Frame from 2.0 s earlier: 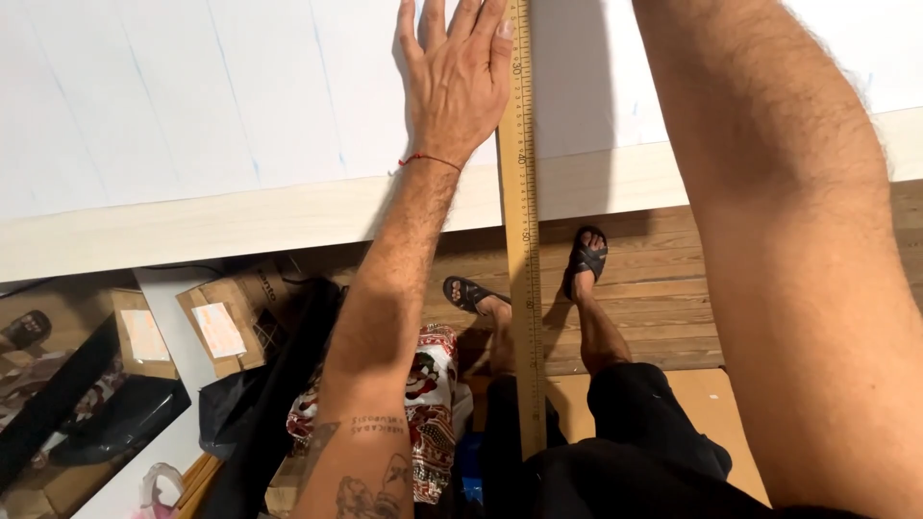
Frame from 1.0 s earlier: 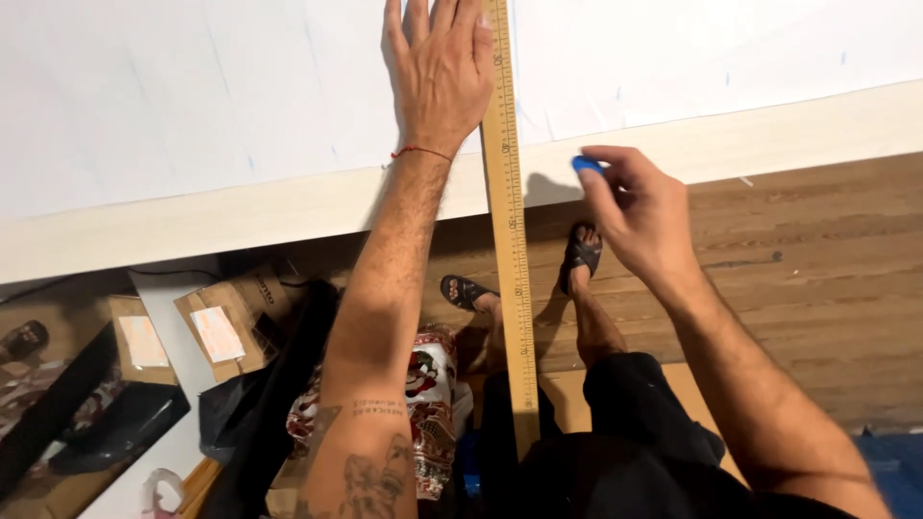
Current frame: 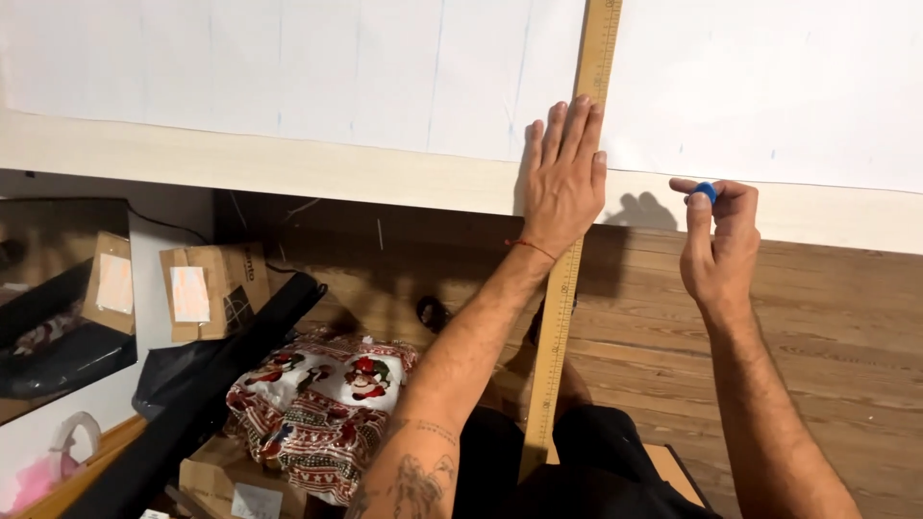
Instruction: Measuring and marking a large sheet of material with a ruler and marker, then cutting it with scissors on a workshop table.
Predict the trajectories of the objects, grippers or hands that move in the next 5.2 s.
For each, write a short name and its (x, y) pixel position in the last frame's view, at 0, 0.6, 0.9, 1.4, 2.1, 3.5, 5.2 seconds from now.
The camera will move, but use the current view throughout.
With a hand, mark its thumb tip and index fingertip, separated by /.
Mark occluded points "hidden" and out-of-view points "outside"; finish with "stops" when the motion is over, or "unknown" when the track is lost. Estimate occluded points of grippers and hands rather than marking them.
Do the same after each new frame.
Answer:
long wooden ruler: (565, 259) (573, 271) (554, 267) (555, 268) (554, 267) (566, 193) (572, 180)
blue tailor's chalk: (704, 192) (725, 168) (723, 169) (723, 170) (719, 186) hidden (573, 331)
left hand: (603, 152)/(601, 103) (606, 155)/(595, 109) (587, 158)/(580, 111) (586, 157)/(582, 111) (561, 136)/(566, 87) (572, 142)/(587, 79) (577, 142)/(591, 81)
right hand: (699, 195)/(705, 192) (720, 174)/(724, 162) (721, 175)/(724, 158) (719, 177)/(721, 156) (716, 191)/(719, 164) unknown

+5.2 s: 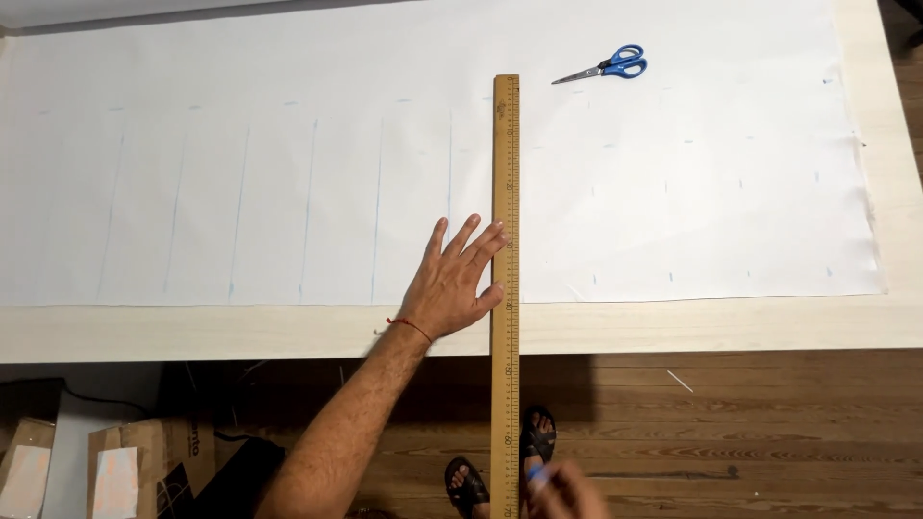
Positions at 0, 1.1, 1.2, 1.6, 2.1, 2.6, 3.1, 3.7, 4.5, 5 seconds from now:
long wooden ruler: (505, 317) (503, 314) (503, 322) (507, 337) (485, 344) (509, 359) (595, 364) (572, 349) stops
blue tailor's chalk: (537, 471) (529, 99) (528, 109) (532, 282) (545, 452) outside outside outside stops
left hand: (503, 284)/(506, 235) (504, 289)/(506, 237) (506, 290)/(506, 238) (504, 286)/(511, 236) (486, 287)/(482, 241) (507, 294)/(497, 245) (610, 292)/(598, 241) (585, 298)/(581, 250) stops
right hand: (528, 473)/(527, 480) (526, 100)/(528, 97) (528, 114)/(527, 109) (524, 295)/(526, 282) (549, 461)/(541, 465) outside outside outside stops

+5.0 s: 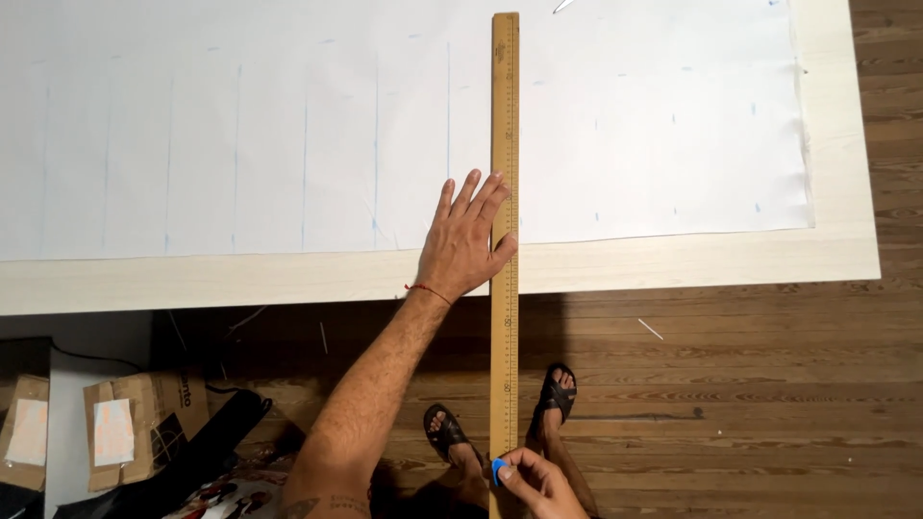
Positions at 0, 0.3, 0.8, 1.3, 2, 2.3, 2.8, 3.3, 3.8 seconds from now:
blue tailor's chalk: (499, 470) (501, 470) (506, 473) (565, 231) (529, 230) (530, 231) (530, 197) (533, 60) (584, 115)
right hand: (502, 464)/(497, 470) (504, 464)/(499, 471) (508, 469)/(502, 473) (559, 238)/(561, 238) (530, 233)/(531, 228) (531, 235)/(532, 229) (531, 201)/(530, 196) (542, 57)/(533, 56) (593, 112)/(586, 126)

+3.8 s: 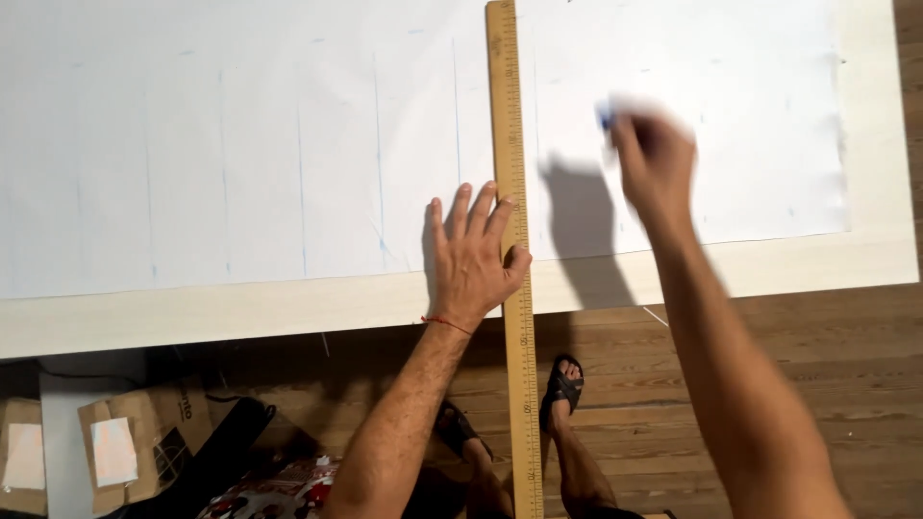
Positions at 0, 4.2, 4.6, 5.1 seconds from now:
long wooden ruler: (518, 300) (467, 495) (512, 404) (590, 372)
left hand: (522, 246)/(507, 195) outside (505, 461)/(491, 450) (600, 454)/(588, 451)

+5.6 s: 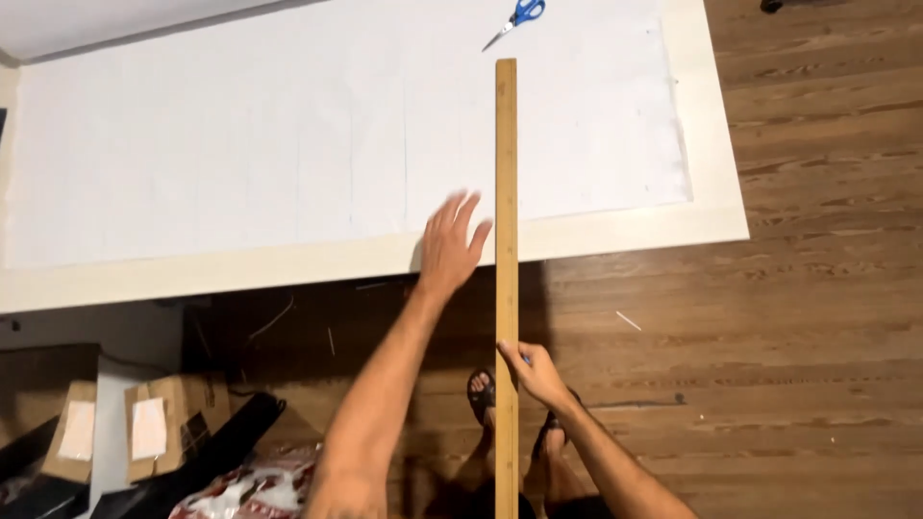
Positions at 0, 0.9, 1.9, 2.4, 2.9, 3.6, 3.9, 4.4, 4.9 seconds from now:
long wooden ruler: (506, 296) (510, 270) (514, 272) (516, 274) (515, 271) (516, 244) (516, 243) (516, 242) (520, 260)
blue tailor's chalk: (525, 356) hidden (538, 357) (542, 359) (533, 225) (522, 47) (521, 53) (525, 54) (534, 151)
left hand: (489, 224)/(477, 196) (510, 148)/(510, 117) (510, 144)/(510, 114) (508, 143)/(511, 115) (509, 142)/(512, 114) (510, 143)/(511, 113) stops
right hand: (501, 344)/(509, 369) (508, 346)/(518, 372) (516, 344)/(529, 370) (516, 343)/(534, 370) (557, 340)/(540, 347) (540, 42)/(530, 39) (527, 41)/(531, 29) (528, 51)/(532, 51) unknown

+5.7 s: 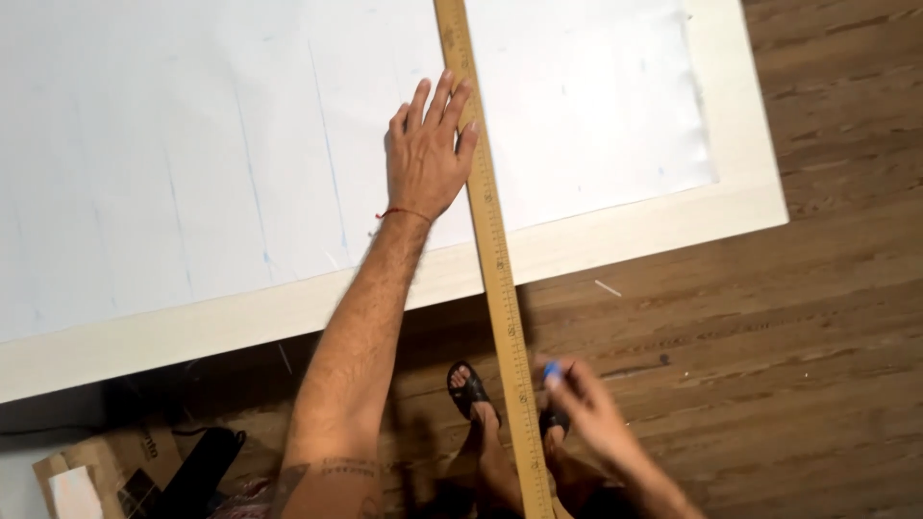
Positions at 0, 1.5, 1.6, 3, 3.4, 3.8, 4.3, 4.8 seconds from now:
long wooden ruler: (496, 274) (577, 288) (577, 288) (573, 248) (578, 249) (578, 252) (582, 280) (580, 272)
blue tailor's chalk: (552, 371) (601, 387) (601, 392) outside (574, 54) (584, 126) (598, 216) (623, 398)
left hand: (473, 125)/(466, 79) (546, 106)/(548, 62) (545, 106)/(547, 63) (557, 106)/(554, 59) stops
right hand: (552, 376)/(545, 369) (604, 394)/(596, 391) (603, 395)/(595, 393) outside unknown

